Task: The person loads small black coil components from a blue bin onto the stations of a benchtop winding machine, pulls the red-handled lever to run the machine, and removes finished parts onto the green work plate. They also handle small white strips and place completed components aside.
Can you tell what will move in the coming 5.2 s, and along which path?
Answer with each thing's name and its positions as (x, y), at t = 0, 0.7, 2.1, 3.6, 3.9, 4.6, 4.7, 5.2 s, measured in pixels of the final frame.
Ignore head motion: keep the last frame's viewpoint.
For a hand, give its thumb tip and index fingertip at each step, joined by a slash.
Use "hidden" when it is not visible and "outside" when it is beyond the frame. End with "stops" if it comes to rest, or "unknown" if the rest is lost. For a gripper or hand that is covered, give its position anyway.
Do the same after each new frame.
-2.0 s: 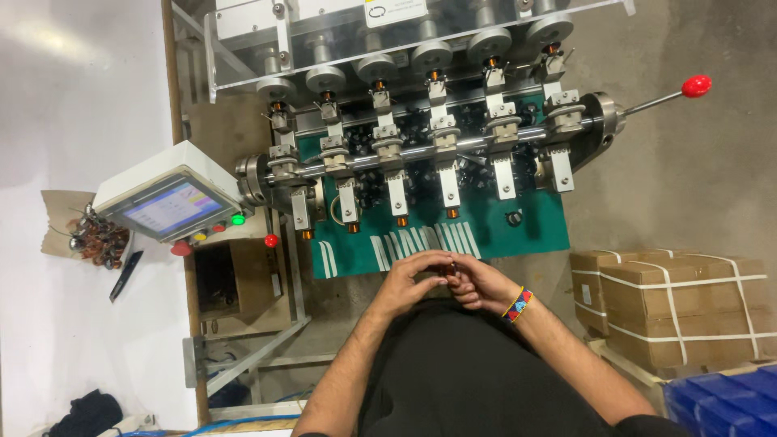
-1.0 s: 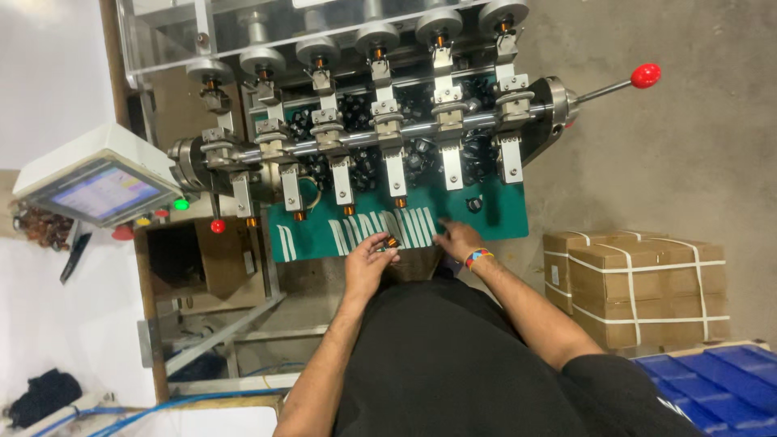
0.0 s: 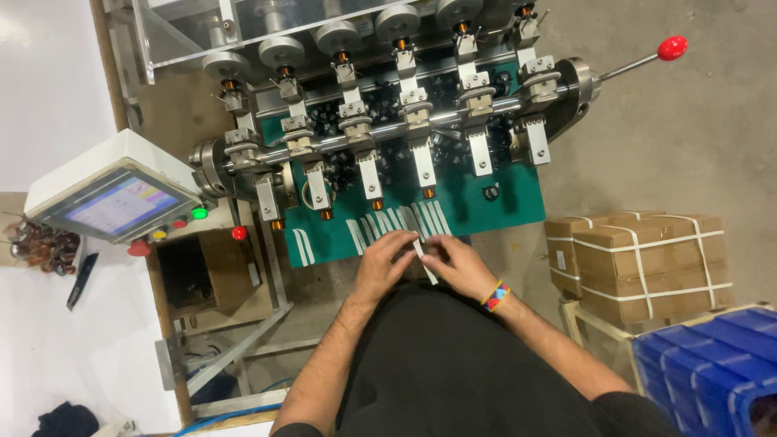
copper-wound black coil: (410, 242) (399, 240) (479, 198) stops
copper-wound black coil: (429, 192) (429, 192) (423, 216) (433, 223) (436, 233) (399, 238) (390, 231) (379, 239)
white tape strip: (424, 260) (408, 241) hidden hidden hidden hidden hidden hidden
left hand: (412, 254)/(413, 235) (404, 255)/(403, 226) (417, 249)/(408, 228) (428, 235)/(418, 213) (428, 246)/(419, 224) (398, 250)/(395, 229) (394, 241)/(389, 221) (384, 249)/(378, 232)
right hand: (427, 260)/(425, 251) (425, 247)/(424, 234) (427, 207)/(422, 226) (446, 263)/(448, 251) (452, 230)/(439, 208) (412, 250)/(413, 253) (403, 258)/(405, 266) (437, 225)/(438, 213)

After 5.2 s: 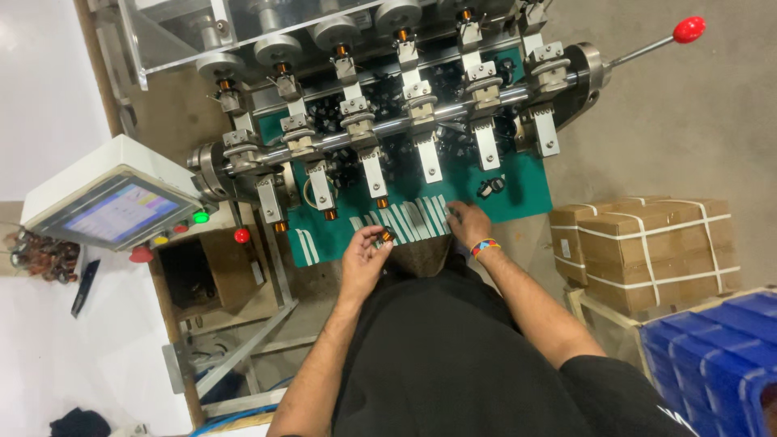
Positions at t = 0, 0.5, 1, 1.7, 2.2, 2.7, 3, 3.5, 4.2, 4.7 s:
copper-wound black coil: (385, 235) (414, 227) (430, 227) (403, 242) (427, 244) hidden hidden hidden hidden hidden
copper-wound black coil: (381, 203) (381, 203) (381, 203) (381, 203) (381, 203) (381, 203) (381, 203) (379, 204) (398, 223) (425, 222)
white tape strip: (444, 214) (435, 234) (451, 246) (402, 238) hidden hidden hidden hidden hidden hidden
left hand: (390, 244)/(382, 227) (417, 235)/(405, 217) (435, 241)/(434, 217) (394, 251)/(395, 223) (422, 250)/(418, 236) (382, 214)/(371, 212) (364, 186)/(357, 178) (391, 224)/(392, 223) (401, 237)/(405, 215) (418, 231)/(411, 212)
right hand: (442, 218)/(442, 205) (432, 243)/(431, 233) (440, 233)/(435, 217) (412, 236)/(411, 230) (437, 244)/(435, 237) (459, 236)/(459, 232) (448, 232)/(448, 228) (381, 197)/(372, 212) (427, 241)/(421, 252) (428, 255)/(426, 262)

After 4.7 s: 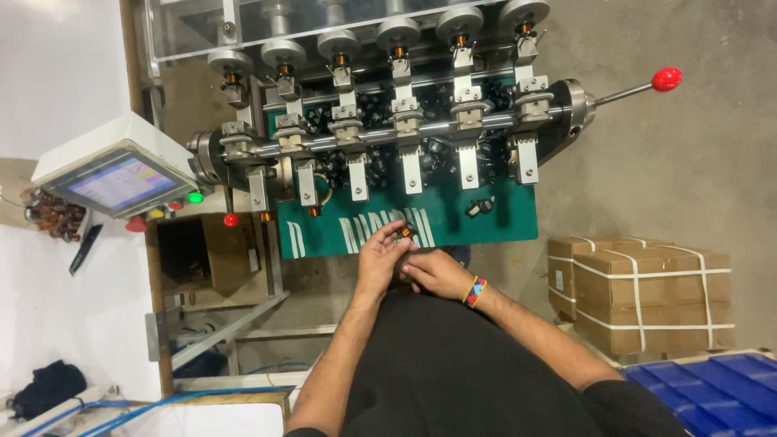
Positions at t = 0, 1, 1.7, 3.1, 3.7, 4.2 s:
copper-wound black coil: (406, 232) (391, 239) (391, 251) (460, 213) stops
copper-wound black coil: (313, 211) (313, 211) (313, 211) (313, 211) (337, 262) (381, 231)
white tape strip: (427, 227) (403, 260) (396, 249) hidden hidden hidden
left hand: (403, 240)/(400, 221) (394, 253)/(396, 228) (385, 250)/(399, 242) (305, 205)/(307, 203) (343, 267)/(343, 243) (389, 240)/(391, 218)
right hand: (408, 265)/(407, 271) (401, 244)/(404, 229) (407, 246)/(411, 237) (387, 246)/(387, 230) (365, 242)/(373, 267) (415, 255)/(412, 262)

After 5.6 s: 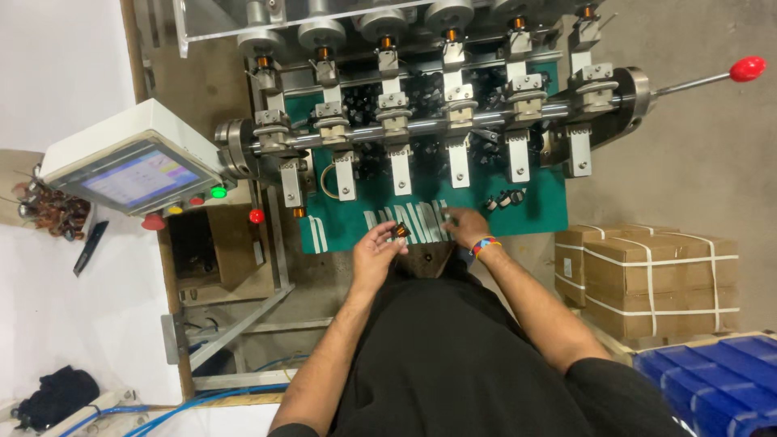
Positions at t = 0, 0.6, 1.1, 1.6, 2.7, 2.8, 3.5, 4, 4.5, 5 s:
copper-wound black coil: (399, 231) (417, 227) (442, 227) (447, 242) (470, 200) stops
copper-wound black coil: (299, 212) (299, 212) (299, 212) (299, 212) (299, 212) (299, 212) (299, 212) (327, 231) (388, 222) (447, 220)
white tape strip: (446, 217) (434, 256) (464, 241) (453, 241) hidden hidden hidden hidden hidden hidden
left hand: (402, 240)/(397, 222) (418, 238)/(413, 215) (450, 241)/(448, 221) (441, 245)/(443, 230) (296, 196)/(290, 192) (295, 205)/(295, 203) (293, 209)/(295, 208) (323, 243)/(320, 227) (394, 231)/(398, 209) (438, 230)/(433, 209)
right hand: (440, 224)/(438, 212) (426, 239)/(422, 225) (467, 254)/(464, 254) (461, 230)/(460, 218) (427, 217)/(431, 209) (387, 225)/(389, 211) (346, 232)/(348, 221) (351, 217)/(350, 242) (414, 237)/(409, 255) (443, 249)/(440, 253)

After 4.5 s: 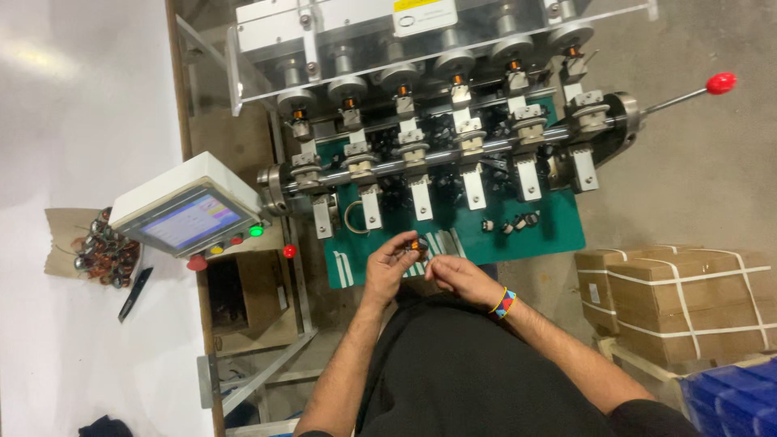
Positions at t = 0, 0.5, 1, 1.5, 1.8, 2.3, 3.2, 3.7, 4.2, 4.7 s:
copper-wound black coil: (414, 245) (468, 243) (433, 275) (431, 263) (444, 264) (457, 267) (485, 270) (528, 237) stops
white tape strip: (458, 243) (455, 244) (452, 246) (442, 288) (447, 290) (455, 266) hidden hidden hidden hidden
left hand: (418, 258)/(420, 237) (459, 256)/(452, 237) (432, 287)/(422, 270) (430, 275)/(426, 257) (437, 279)/(443, 258) (440, 270)/(448, 259) (478, 273)/(461, 259) (454, 221)/(428, 189) (437, 203)/(429, 188) (437, 218)/(435, 198)
right hand: (437, 263)/(434, 281) (466, 273)/(463, 278) (444, 232)/(442, 223) (439, 278)/(438, 264) (448, 271)/(450, 253) (466, 265)/(466, 261) (497, 272)/(493, 265) (522, 277)/(525, 272) (540, 336)/(540, 336) (535, 333)/(535, 333)

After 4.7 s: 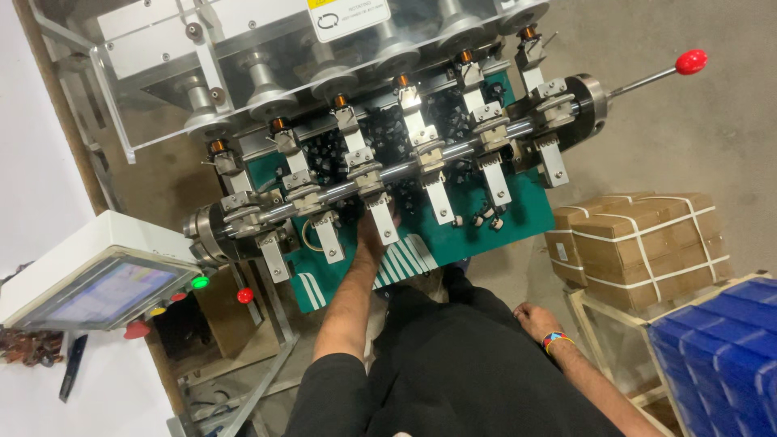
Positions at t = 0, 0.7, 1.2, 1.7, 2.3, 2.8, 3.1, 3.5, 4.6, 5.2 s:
handful of black bobbins: hidden (410, 267) (419, 267) (434, 254) (472, 248) (422, 262) (439, 257) (416, 261) (397, 285) (368, 283)
empty black bobbin: hidden (438, 252) (479, 228) (548, 190) stops
empty black bobbin: hidden hidden hidden hidden (508, 228) (492, 207) stops
empty black bobbin: hidden hidden hidden hidden hidden hidden hidden (443, 243) (445, 222) (445, 222)
empty black bobbin: hidden hidden hidden hidden hidden hidden hidden hidden (402, 254) (396, 232)
left hand: (400, 214)/(394, 194) (398, 246)/(416, 240) (418, 249)/(425, 241) (446, 254)/(438, 235) (482, 248)/(477, 221) (437, 257)/(425, 242) (459, 255)/(445, 239) (431, 253)/(421, 240) (390, 257)/(401, 266) (374, 288)/(363, 271)
right hand: (512, 310)/(512, 308) (424, 256)/(423, 237) (465, 231)/(455, 220) (518, 196)/(514, 190) (479, 235)/(468, 231) (472, 205)/(463, 206) (470, 222)/(453, 227) (443, 241)/(435, 238) (409, 259)/(405, 250) (401, 238)/(396, 232)

